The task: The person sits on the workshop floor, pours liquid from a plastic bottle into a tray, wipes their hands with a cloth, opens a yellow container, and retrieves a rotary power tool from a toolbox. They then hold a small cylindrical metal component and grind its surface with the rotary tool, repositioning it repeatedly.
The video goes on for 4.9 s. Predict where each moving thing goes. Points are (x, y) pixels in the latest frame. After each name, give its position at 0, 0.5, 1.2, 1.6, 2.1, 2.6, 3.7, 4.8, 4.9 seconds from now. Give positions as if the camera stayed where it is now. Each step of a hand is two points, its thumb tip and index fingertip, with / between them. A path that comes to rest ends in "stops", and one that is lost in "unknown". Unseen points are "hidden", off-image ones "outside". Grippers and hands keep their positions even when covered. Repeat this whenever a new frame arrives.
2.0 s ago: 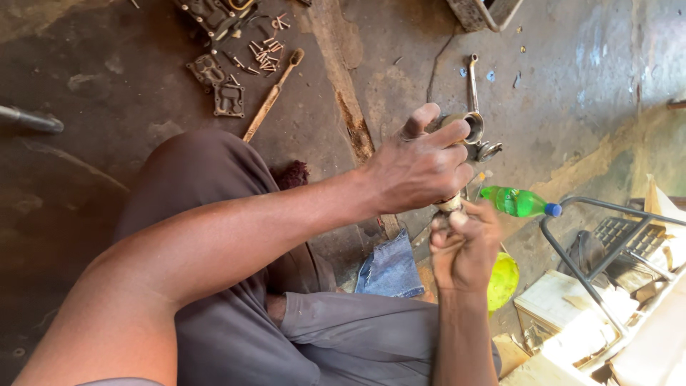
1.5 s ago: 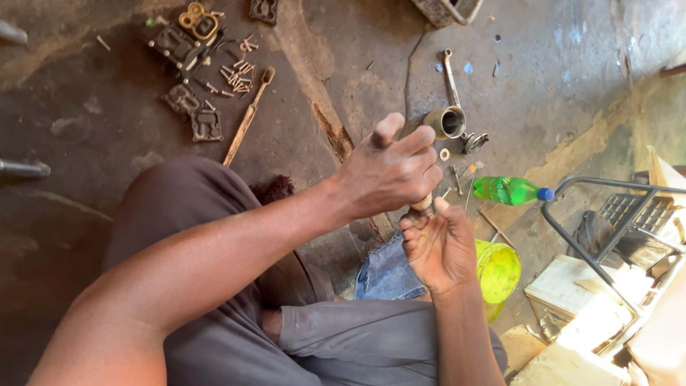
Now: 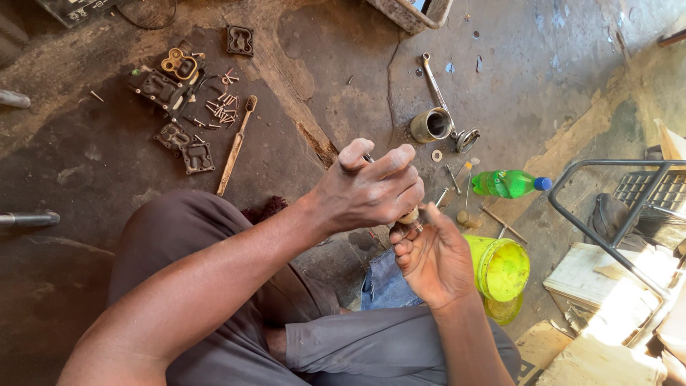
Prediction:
small cylindrical motor armature: (407, 214) (412, 216) (409, 214) (409, 212) (409, 213) (397, 205) (383, 204) (376, 197) (374, 197)
small piece of dark sandpaper: (413, 228) (419, 234) (415, 228) (420, 224) (413, 228) (401, 220) (386, 223) (388, 211) (396, 222)
left hand: (411, 186)/(399, 192) (413, 189)/(400, 193) (410, 184)/(403, 188) (411, 188)/(400, 190) (404, 183)/(396, 192) (396, 183)/(388, 183) (381, 191)/(386, 185) stops
right hand: (437, 206)/(411, 214) (424, 226)/(430, 221) (438, 211)/(418, 225) (419, 227)/(423, 216) (425, 221)/(414, 214) (412, 215)/(407, 209) (386, 214)/(389, 212) (380, 213)/(384, 204) (372, 219)/(385, 204)

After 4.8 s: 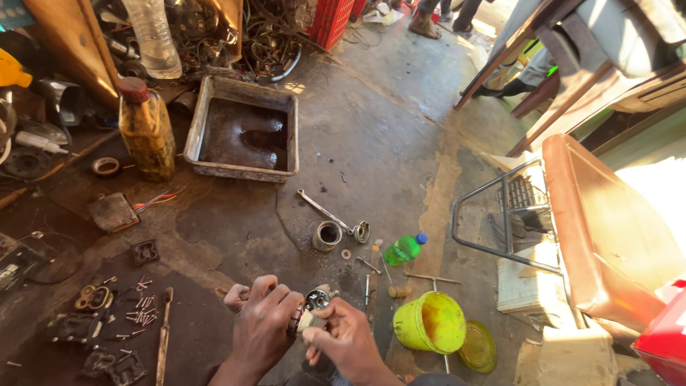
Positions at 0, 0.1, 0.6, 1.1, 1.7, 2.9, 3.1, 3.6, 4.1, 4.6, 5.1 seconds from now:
small piece of dark sandpaper: (318, 324) (328, 330) (316, 329) (312, 328) (319, 326) (326, 325) (327, 327) (322, 332) (319, 332) (308, 339) (314, 336)
right hand: (311, 330)/(314, 320) (307, 339)/(313, 320) (318, 313)/(314, 321) (318, 314)/(307, 318) (313, 333)/(315, 319) (333, 309)/(324, 324) (328, 320)/(325, 319) (325, 325)/(322, 320) (319, 328)/(322, 323) (310, 325)/(312, 330) (314, 322)/(314, 327)

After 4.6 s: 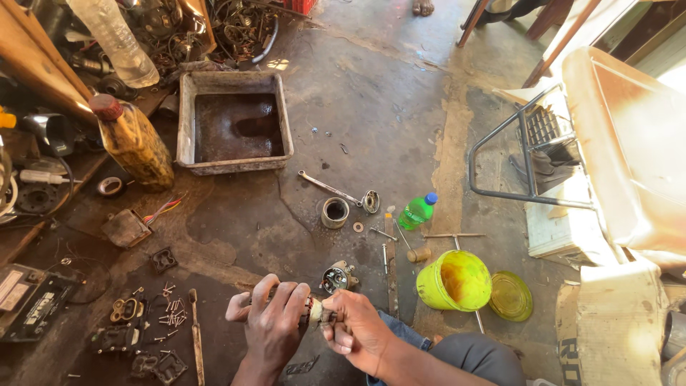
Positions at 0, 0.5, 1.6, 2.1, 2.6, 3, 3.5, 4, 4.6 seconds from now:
small piece of dark sandpaper: (328, 317) (334, 314) (338, 312) (340, 313) (337, 304) (343, 308) (333, 316) (338, 325) (342, 307)
left hand: (302, 298)/(303, 287) (304, 298)/(306, 286) (313, 297)/(311, 287) (316, 297)/(312, 287) (313, 291)/(310, 285) (310, 288)/(308, 285) (317, 325)/(319, 306) (323, 347)/(318, 325) (310, 295)/(313, 290)
right hand: (328, 304)/(332, 308) (332, 300)/(333, 305) (333, 315)/(336, 305) (331, 318)/(335, 307) (332, 308)/(336, 297) (337, 293)/(341, 296) (324, 330)/(324, 312) (329, 335)/(334, 323) (338, 295)/(339, 295)

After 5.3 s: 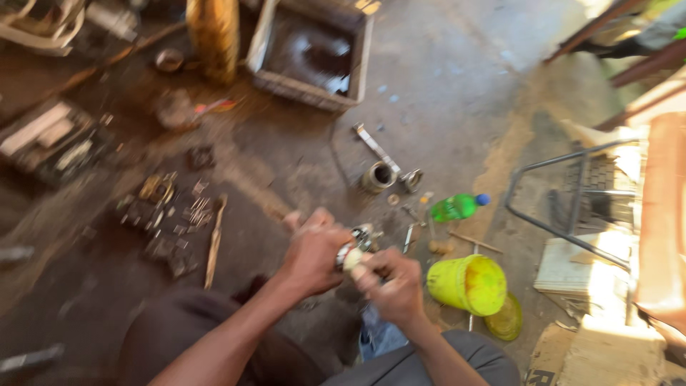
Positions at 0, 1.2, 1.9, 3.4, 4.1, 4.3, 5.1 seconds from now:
small cylindrical motor armature: (346, 257) (366, 257) (354, 253) (368, 232) (367, 241) (367, 243) (371, 246)
small piece of dark sandpaper: (370, 269) (380, 271) (379, 265) (414, 231) (389, 247) (389, 250) (389, 254)
left hand: (349, 261)/(348, 251) (360, 231)/(355, 235) (347, 241)/(346, 242) (351, 225)/(353, 219) (349, 248)/(350, 224) (348, 258)/(352, 239) (348, 264)/(352, 249)
right hand: (359, 266)/(368, 264) (388, 257)/(387, 257) (369, 270)/(377, 259) (419, 236)/(422, 217) (386, 259)/(390, 237) (383, 260)/(382, 240) (384, 262)/(386, 243)

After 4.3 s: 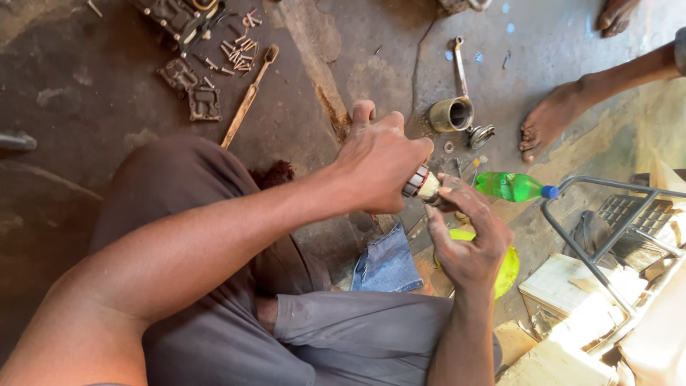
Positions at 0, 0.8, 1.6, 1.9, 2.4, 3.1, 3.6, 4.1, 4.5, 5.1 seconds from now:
small cylindrical motor armature: (420, 182) (420, 187) (418, 188) (425, 201) (425, 204) (429, 193) (425, 202) (424, 192) (424, 198) (437, 202)
small piece of dark sandpaper: (444, 202) (437, 205) (437, 205) (427, 216) (421, 215) (432, 206) (420, 218) (425, 208) (424, 211) (429, 215)
left hand: (390, 189)/(405, 170) (385, 194)/(397, 180) (390, 195)/(398, 180) (412, 179)/(414, 172) (417, 179)/(413, 171) (435, 167)/(429, 166) (427, 176)/(415, 179) (423, 166)/(414, 172) (426, 169)/(414, 176) (438, 172)/(435, 175)
right hand: (429, 208)/(445, 189) (425, 210)/(443, 192) (426, 209)/(442, 192) (440, 204)/(434, 200) (444, 201)/(429, 203) (454, 197)/(429, 195) (436, 209)/(429, 204) (455, 198)/(430, 200) (439, 203)/(432, 200) (449, 207)/(438, 203)

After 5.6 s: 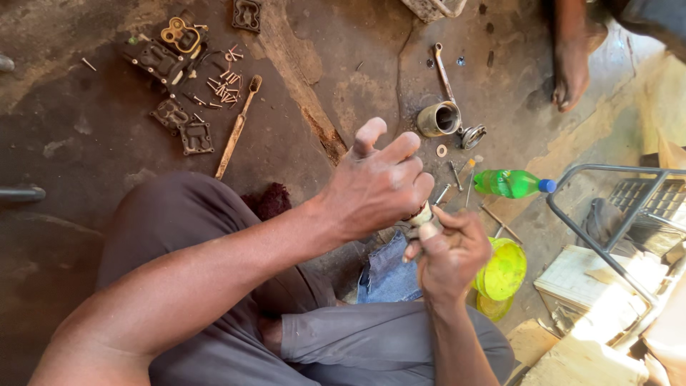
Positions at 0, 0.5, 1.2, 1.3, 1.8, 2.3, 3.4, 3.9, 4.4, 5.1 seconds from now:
small cylindrical motor armature: (419, 212) (413, 207) (404, 202) (403, 202) (398, 203) (394, 201) (400, 200) (398, 200) (403, 207) (395, 212)
small piece of dark sandpaper: (428, 227) (418, 223) (411, 215) (415, 217) (413, 222) (413, 222) (414, 220) (408, 214) (413, 223) (404, 230)
left hand: (412, 186)/(401, 191) (405, 181)/(398, 187) (396, 178)/(391, 180) (391, 183)/(391, 181) (383, 203)/(382, 194) (366, 207)/(376, 200) (389, 182)/(386, 186) (389, 179)/(385, 182) (396, 183)/(390, 187) (400, 190)/(392, 189)
right hand: (427, 223)/(432, 218) (433, 215)/(425, 212) (422, 207)/(416, 203) (414, 218)/(418, 203) (408, 222)/(415, 209) (402, 225)/(415, 211) (432, 203)/(418, 217) (413, 212)/(410, 202) (426, 206)/(416, 220) (409, 221)/(411, 216)

